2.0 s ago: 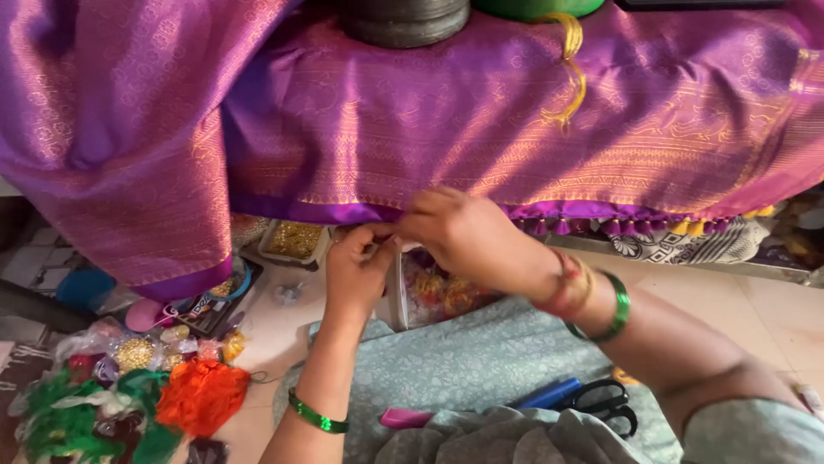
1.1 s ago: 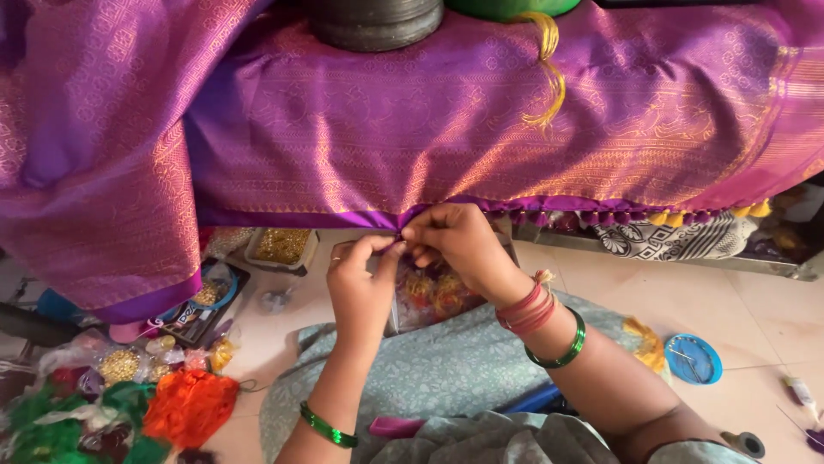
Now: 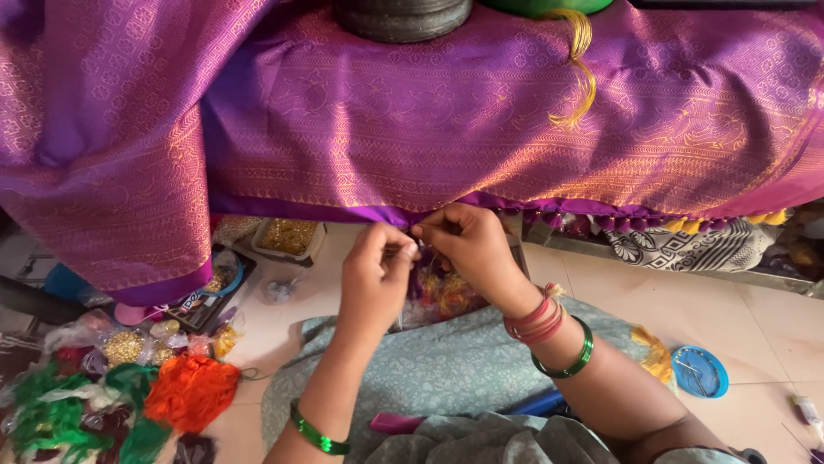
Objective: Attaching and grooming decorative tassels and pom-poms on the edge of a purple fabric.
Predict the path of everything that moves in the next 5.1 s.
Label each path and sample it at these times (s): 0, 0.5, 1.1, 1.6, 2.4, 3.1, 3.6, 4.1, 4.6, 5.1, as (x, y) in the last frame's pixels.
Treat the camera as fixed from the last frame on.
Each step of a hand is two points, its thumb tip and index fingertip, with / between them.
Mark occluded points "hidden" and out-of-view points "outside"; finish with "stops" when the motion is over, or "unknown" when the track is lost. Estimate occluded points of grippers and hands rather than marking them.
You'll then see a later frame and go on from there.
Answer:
purple thread bundle with needle: (418, 264) (424, 260) (426, 283) (428, 279) (415, 268) stops
short gold thread: hidden (417, 240) (421, 247) (424, 254) (422, 237) (415, 238) (427, 236) (408, 218) (415, 231) (423, 245)
left hand: (412, 245)/(407, 247) (423, 253)/(418, 245) (399, 250)/(399, 245) (414, 259)/(414, 257) (403, 241)/(403, 230) (401, 241)/(394, 240) (406, 226)/(406, 234) (413, 234)/(411, 235) (423, 247)/(409, 243) (428, 261)/(424, 256)
right hand: (421, 229)/(420, 231) (446, 245)/(431, 236) (421, 256)/(408, 234) (438, 210)/(436, 210) (444, 246)/(439, 235) (448, 242)/(430, 229) (443, 250)/(440, 239) (430, 236)/(420, 196) (427, 239)/(420, 227) (442, 252)/(437, 244)

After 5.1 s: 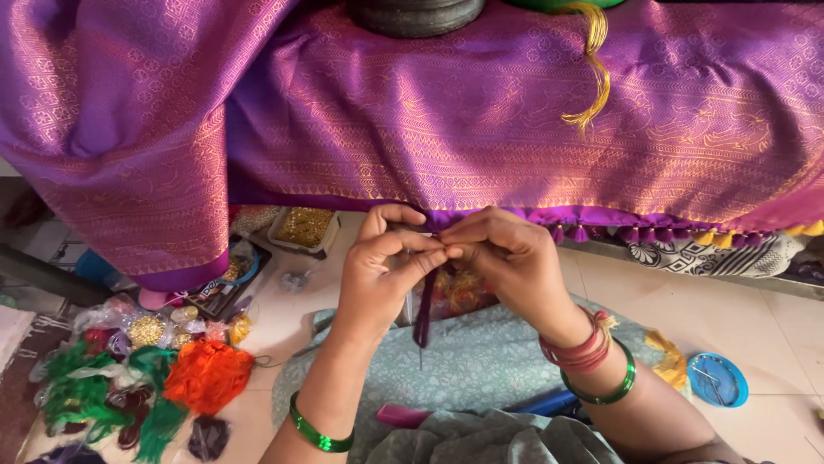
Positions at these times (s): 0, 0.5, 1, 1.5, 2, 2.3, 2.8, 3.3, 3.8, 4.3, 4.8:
black-handled scissors: (593, 416) (593, 416) (593, 416) (595, 436) (620, 394) (536, 330) (516, 307) (543, 294) (513, 260) (505, 249) (567, 312)
purple thread bundle with needle: (424, 307) (424, 307) (424, 307) (424, 307) (424, 307) (424, 307) (424, 307) (406, 248) (416, 266) (410, 262) (369, 251)
short gold thread: (438, 240) (433, 234) (415, 236) (411, 216) (418, 218) (411, 222) (402, 225) hidden hidden hidden hidden
left hand: (442, 256)/(439, 250) (407, 218)/(402, 220) (415, 254)/(411, 250) (413, 237)/(405, 235) (401, 226)/(395, 229) (397, 230)/(389, 236) (389, 233)/(384, 237) (410, 196)/(412, 194) (420, 227)/(429, 228) (416, 229)/(428, 231) (356, 216)/(371, 216)
right hand: (457, 248)/(452, 239) (466, 231)/(466, 231) (506, 341)/(501, 333) (626, 448)/(595, 412) (648, 409)/(645, 420) (552, 355)/(551, 354) (535, 336)/(534, 330) (568, 330)/(579, 328) (541, 314)/(562, 272) (539, 287)/(545, 251) (568, 348)/(589, 323)

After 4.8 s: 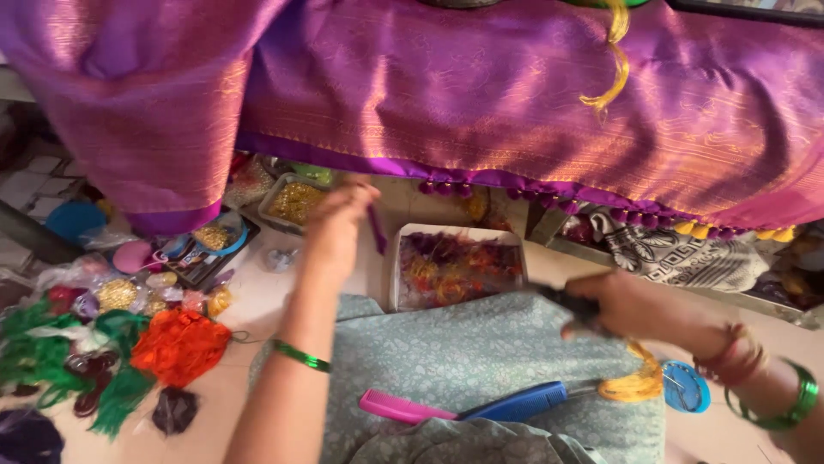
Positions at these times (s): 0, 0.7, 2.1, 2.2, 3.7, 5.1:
black-handled scissors: (564, 300) (566, 421) (502, 413) stops
purple thread bundle with needle: (376, 226) (342, 152) (470, 270) (472, 270) (464, 249) (435, 245)
left hand: (361, 193)/(375, 195) (284, 111)/(289, 105) (435, 234)/(444, 233) (435, 236)/(443, 235) (438, 182)/(441, 189) (425, 215)/(424, 209)
right hand: (560, 337)/(579, 315) outside/(602, 446) (498, 320)/(493, 291) (510, 313)/(502, 285) (469, 252)/(472, 245) (450, 242)/(440, 236)

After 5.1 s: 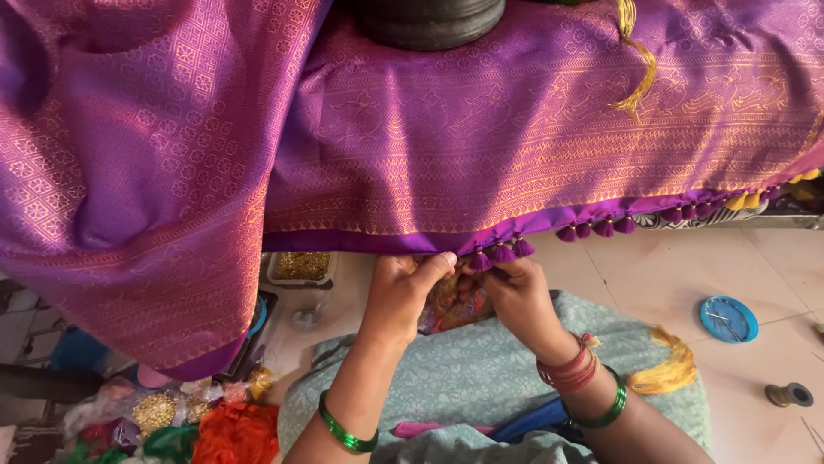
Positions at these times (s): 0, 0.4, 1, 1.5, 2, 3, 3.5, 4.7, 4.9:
blue comb: (530, 420) (530, 420) (530, 420) (530, 420) (530, 420) (530, 420) (530, 420) (552, 407) (515, 360)
purple thread bundle with needle: (466, 281) (447, 288) (458, 276) (461, 269) (457, 263) (514, 217) (457, 279) (438, 262) (450, 257)
left hand: (451, 258)/(447, 252) (449, 247)/(460, 268) (450, 232)/(455, 228) (453, 231)/(468, 238) (452, 227)/(471, 235) (459, 252)/(462, 245) (452, 251)/(463, 245) (441, 226)/(445, 209) (441, 224)/(443, 217)
right hand: (479, 271)/(467, 269) (467, 263)/(458, 264) (475, 249)/(473, 237) (500, 207)/(507, 207) (501, 221)/(508, 218) (631, 150)/(640, 149) (480, 326)/(471, 324) (518, 422)/(511, 412) (517, 378)/(509, 370)

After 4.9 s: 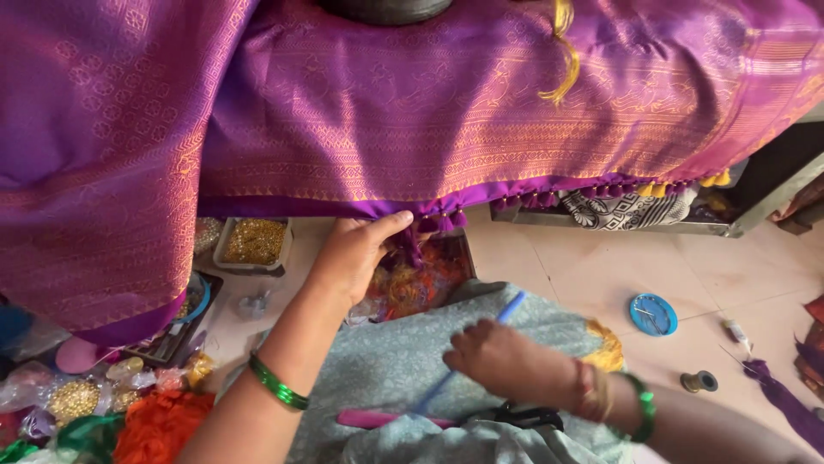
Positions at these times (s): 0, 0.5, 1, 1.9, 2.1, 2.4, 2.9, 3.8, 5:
blue comb: (471, 351) (482, 296) (469, 259) (479, 255) (474, 240) (492, 260) (469, 406) (470, 392) (470, 392)
purple thread bundle with needle: (412, 245) (407, 256) (396, 249) (407, 253) (406, 247) (423, 258) (418, 259) (428, 267) (436, 277)
left hand: (404, 212)/(407, 205) (406, 216)/(410, 219) (400, 219)/(413, 229) (409, 223)/(422, 233) (411, 221)/(418, 229) (418, 223)/(427, 226) (420, 245)/(430, 243) (424, 223)/(426, 233) (418, 246)/(437, 229)
right hand: (472, 368)/(465, 361) (469, 299)/(440, 296) (462, 270)/(432, 281) (462, 269)/(439, 267) (465, 256)/(436, 241) (491, 277)/(453, 261) (484, 443)/(467, 436) (437, 262)/(422, 276) (450, 304)/(448, 331)

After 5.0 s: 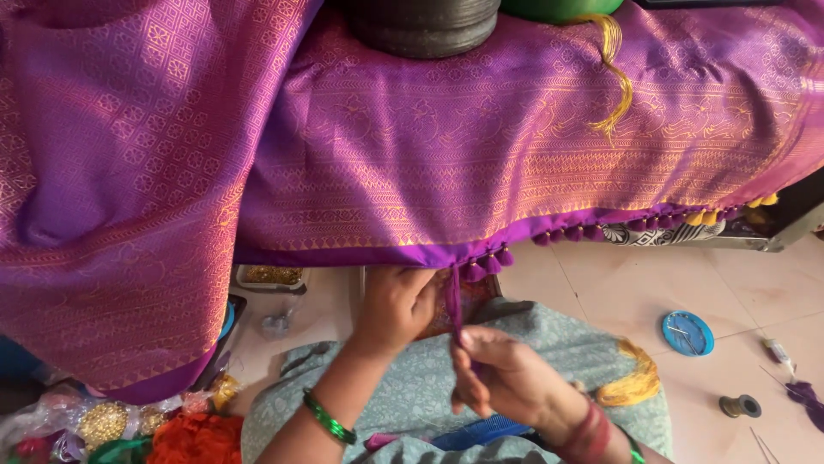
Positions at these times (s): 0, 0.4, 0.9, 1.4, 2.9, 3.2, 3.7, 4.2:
blue comb: (489, 430) (489, 430) (489, 430) (489, 430) (540, 284) (532, 300) (527, 297) (482, 450)
purple thread bundle with needle: (455, 304) (442, 277) (447, 279) (439, 284) (433, 275) (431, 284) (431, 278) (440, 288)
left hand: (435, 272)/(455, 255) (438, 269)/(452, 270) (442, 262)/(444, 263) (438, 275)/(437, 268) (436, 250)/(436, 244) (433, 249)/(433, 247) (435, 251)/(439, 249) (439, 275)/(449, 282)
right hand: (468, 332)/(467, 361) (454, 278)/(430, 271) (445, 276)/(439, 280) (452, 246)/(444, 228) (514, 304)/(488, 289) (515, 323)/(479, 304) (517, 317)/(478, 291) (483, 431)/(473, 412)

